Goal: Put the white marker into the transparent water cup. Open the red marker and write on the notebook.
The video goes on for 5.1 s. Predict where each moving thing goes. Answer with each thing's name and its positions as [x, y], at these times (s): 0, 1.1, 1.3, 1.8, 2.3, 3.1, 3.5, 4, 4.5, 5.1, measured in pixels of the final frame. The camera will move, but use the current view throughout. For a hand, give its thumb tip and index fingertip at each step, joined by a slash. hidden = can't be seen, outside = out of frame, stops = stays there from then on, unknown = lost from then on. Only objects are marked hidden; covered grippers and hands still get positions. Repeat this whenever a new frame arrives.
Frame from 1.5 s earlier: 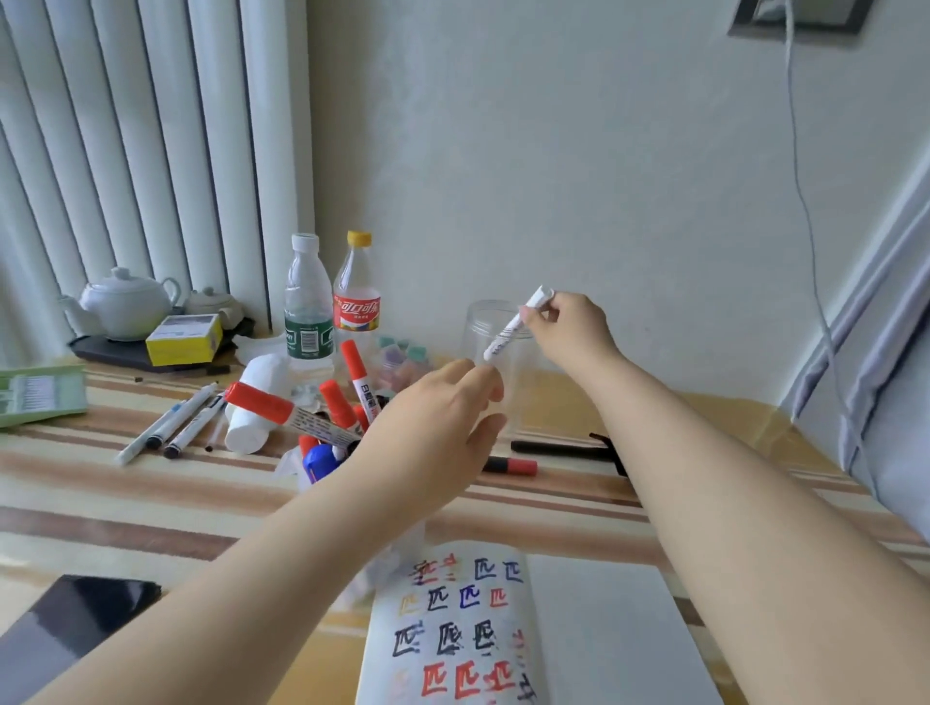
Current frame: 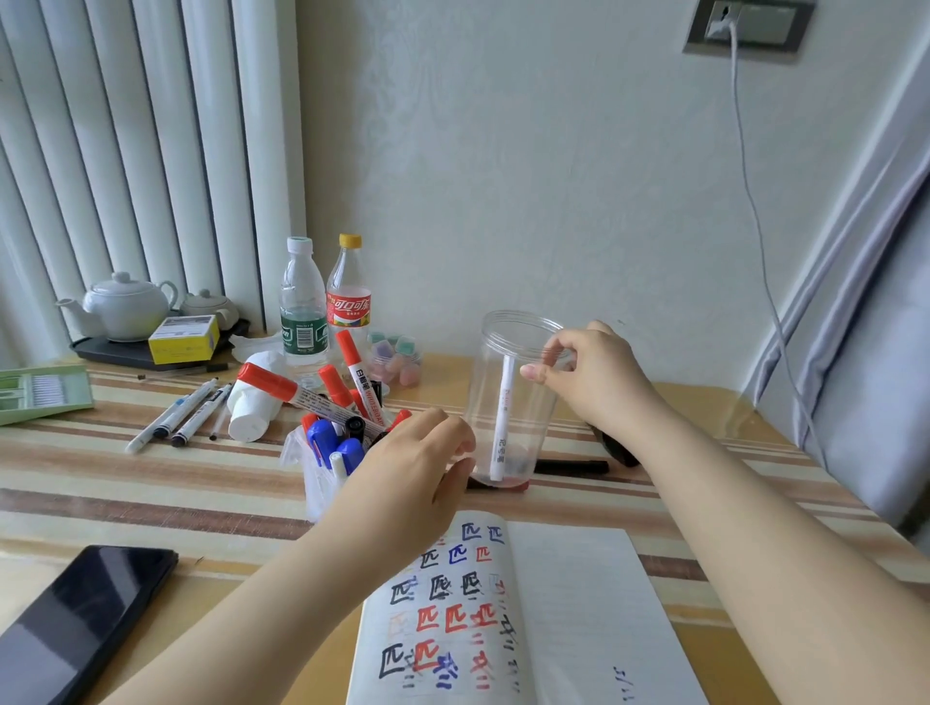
red marker with dark barrel: [491, 484] [491, 484] [481, 484] [515, 473] [495, 686] outside outside [576, 670] [546, 637] [540, 634]
transparent plastic cup: [513, 400] [466, 392] stops
left hand: [471, 457]/[470, 456] [471, 462]/[472, 452] [474, 469]/[473, 458] [473, 518]/[478, 500] [454, 613]/[449, 643] outside [366, 646]/[363, 651] [444, 582]/[447, 575] [433, 600]/[436, 604] [429, 596]/[428, 600]
right hand: [519, 366]/[542, 368] [495, 364]/[496, 325] [500, 464]/[498, 460] [525, 508]/[527, 514] [499, 648]/[519, 697] outside [527, 634]/[519, 600] [507, 598]/[495, 614] [482, 623]/[507, 654] [486, 622]/[512, 644]

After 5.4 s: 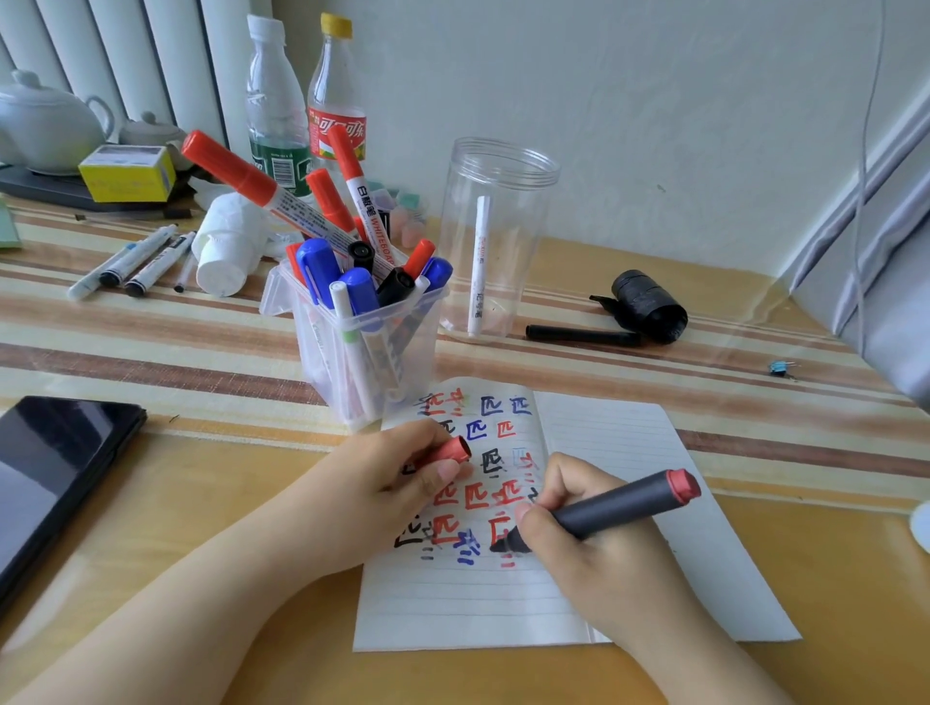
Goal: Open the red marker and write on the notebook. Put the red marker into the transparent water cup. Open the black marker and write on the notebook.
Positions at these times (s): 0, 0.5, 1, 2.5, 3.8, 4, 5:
red marker with dark barrel: [599, 510] [611, 503] [636, 490] [494, 385] [484, 267] stops
black marker: [583, 336] [583, 336] [583, 336] [583, 336] [583, 336] [583, 336] [593, 408]
left hand: [462, 450]/[455, 463] [461, 465]/[460, 470] [462, 472]/[466, 462] [463, 439]/[462, 426] [545, 263]/[546, 252] [569, 302]/[569, 289] [578, 426]/[557, 415]
right hand: [514, 499]/[561, 532] [533, 499]/[566, 522] [548, 477]/[582, 506] [529, 430]/[536, 460] [547, 147]/[535, 163] [608, 237]/[593, 233] [589, 417]/[581, 411]

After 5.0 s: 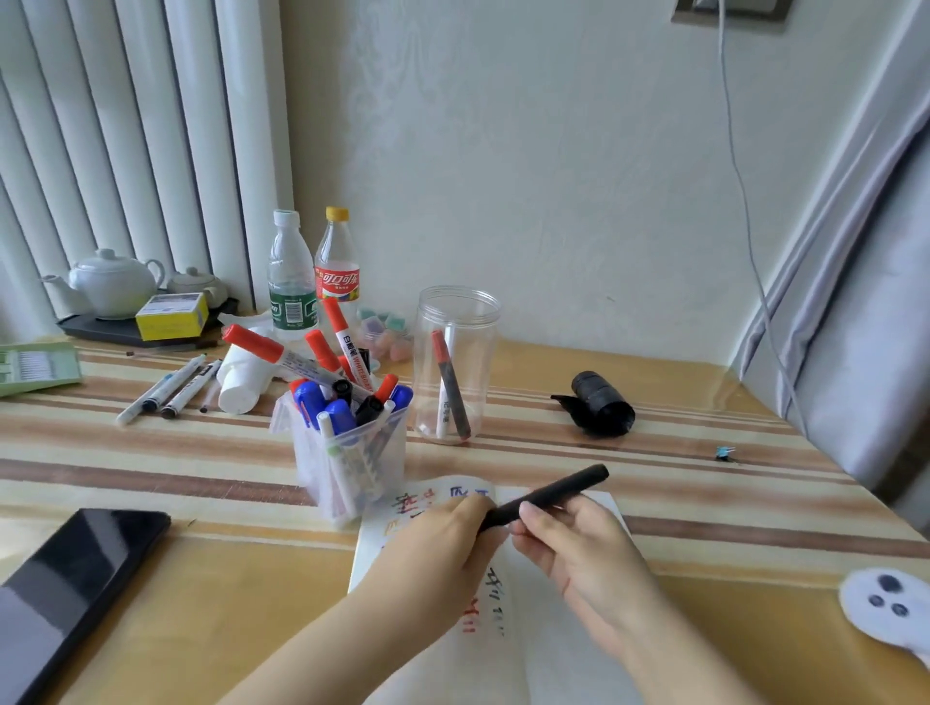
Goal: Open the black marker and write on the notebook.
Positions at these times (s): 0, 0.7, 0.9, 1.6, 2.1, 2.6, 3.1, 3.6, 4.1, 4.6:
black marker: [541, 499] [507, 701] [499, 654] [589, 571] [566, 592] [553, 600] [564, 596] [568, 592] [554, 560] [484, 510]
left hand: [508, 516]/[497, 508] outside/[425, 689] [404, 666]/[377, 667] [479, 587]/[504, 540] [437, 603]/[462, 574] [442, 600]/[465, 566] [439, 597]/[462, 566] [438, 602]/[462, 570] [440, 590]/[460, 562] [432, 556]/[445, 534]
right hand: [521, 508]/[515, 503] outside/[396, 623] [463, 659]/[458, 533] [518, 525]/[512, 565] [486, 576]/[516, 600] [482, 581]/[510, 599] [492, 579]/[521, 604] [503, 576]/[531, 603] [505, 545]/[504, 569] [436, 504]/[458, 529]

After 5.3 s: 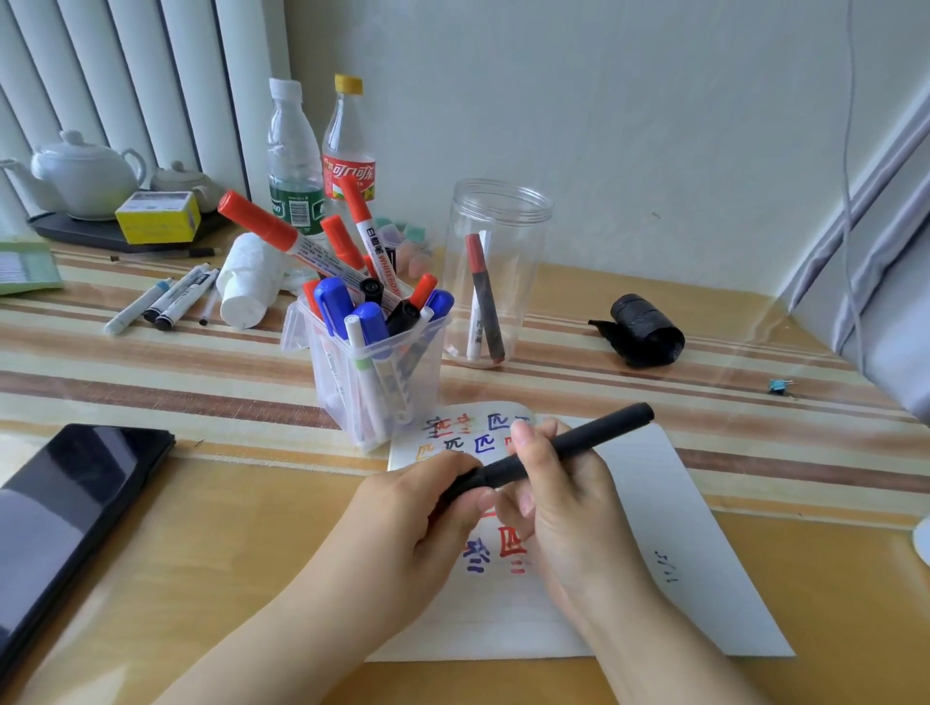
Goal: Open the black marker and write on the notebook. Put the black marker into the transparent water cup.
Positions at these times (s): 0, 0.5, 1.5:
black marker: [545, 454] [448, 484] [506, 257]
left hand: [496, 490]/[490, 496] [489, 495]/[477, 478] [487, 367]/[505, 344]
right hand: [503, 423]/[523, 475] [480, 497]/[445, 440] [535, 200]/[538, 248]

